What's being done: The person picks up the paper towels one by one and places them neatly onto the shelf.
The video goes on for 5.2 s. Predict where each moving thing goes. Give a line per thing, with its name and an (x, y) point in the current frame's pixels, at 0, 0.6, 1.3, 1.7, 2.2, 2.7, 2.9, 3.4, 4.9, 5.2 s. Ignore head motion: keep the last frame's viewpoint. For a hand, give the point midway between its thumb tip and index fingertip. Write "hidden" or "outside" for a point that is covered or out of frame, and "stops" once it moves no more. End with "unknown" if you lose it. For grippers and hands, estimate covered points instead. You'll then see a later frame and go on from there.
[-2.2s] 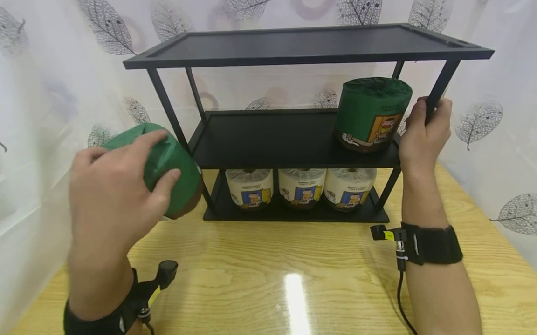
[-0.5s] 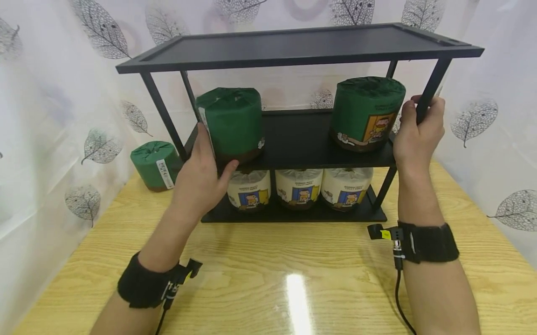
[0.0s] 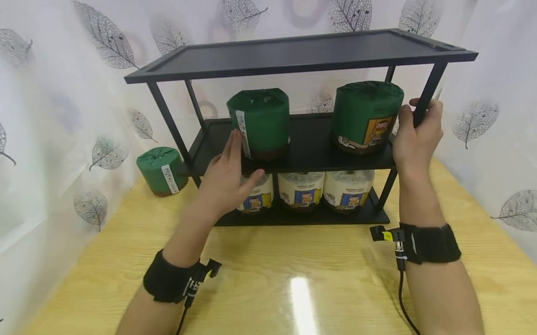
green wrapped paper roll: (260, 125) (288, 118) (288, 118) (287, 115) (286, 116) (287, 116) (287, 115) (290, 117) (296, 117) (296, 117)
left hand: (249, 150) (277, 140) (297, 120) (293, 118) (298, 118) (310, 126) (308, 125) (305, 120) (311, 124) (309, 123)

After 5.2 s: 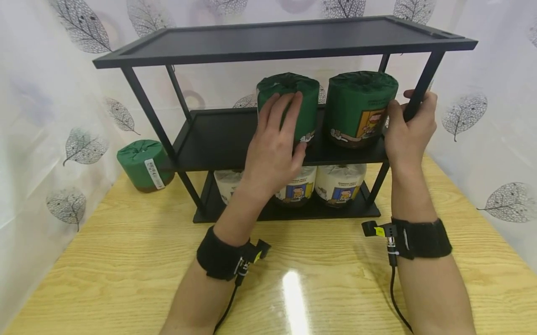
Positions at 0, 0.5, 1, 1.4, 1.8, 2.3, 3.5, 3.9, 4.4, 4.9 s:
left hand: (301, 117) (300, 116) (313, 125) (310, 122) (309, 123) (304, 119) (291, 116) (304, 120) (301, 118) (296, 116)

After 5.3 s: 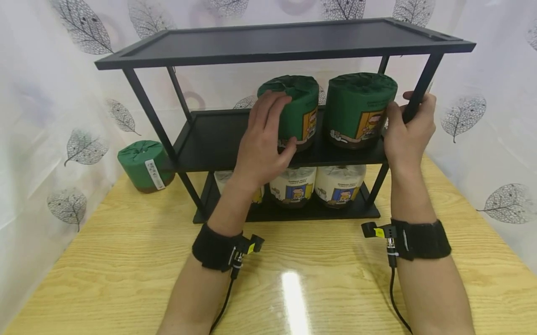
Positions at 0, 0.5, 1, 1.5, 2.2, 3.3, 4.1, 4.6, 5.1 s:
green wrapped paper roll: (288, 114) (289, 113) (288, 113) (292, 115) (294, 116) (298, 118) (295, 116) stops
left hand: (291, 116) (306, 119) (304, 121) (300, 120) (303, 120) (309, 121) (296, 118) (288, 108) (167, 119)

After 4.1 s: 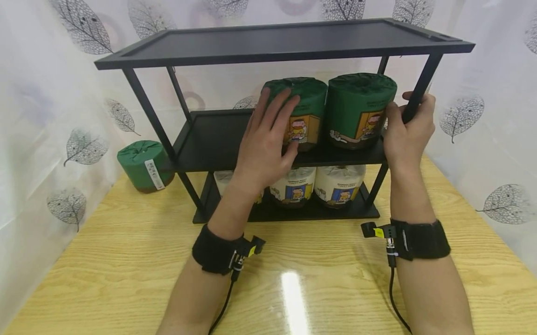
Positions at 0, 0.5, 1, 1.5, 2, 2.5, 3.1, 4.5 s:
green wrapped paper roll: (146, 167) (146, 167) (146, 167) (146, 167) (146, 166) (148, 169) (134, 154) (52, 98)
left hand: (296, 117) (289, 107) (168, 118) (132, 121) (162, 156) (156, 162) (139, 135) (25, 130)

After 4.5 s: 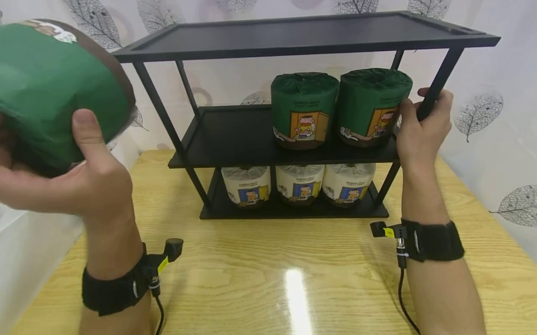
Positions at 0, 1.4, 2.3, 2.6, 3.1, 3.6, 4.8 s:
green wrapped paper roll: (59, 95) (192, 133) (203, 123) (203, 122) (207, 118) (211, 114) (210, 115)
left hand: (35, 126) (212, 125) (210, 138) (208, 132) (203, 125) (211, 120) (212, 114)

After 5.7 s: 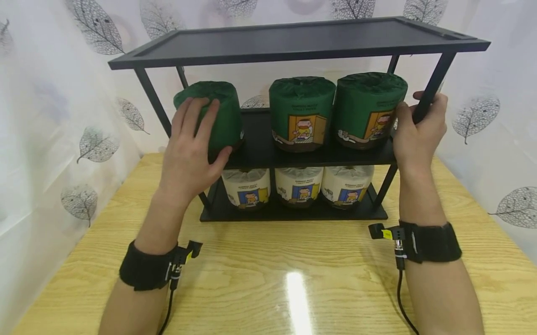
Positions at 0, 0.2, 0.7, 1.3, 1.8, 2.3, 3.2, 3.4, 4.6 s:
left hand: (223, 124) (223, 124) (220, 122) (220, 127) (211, 123) (219, 122) stops

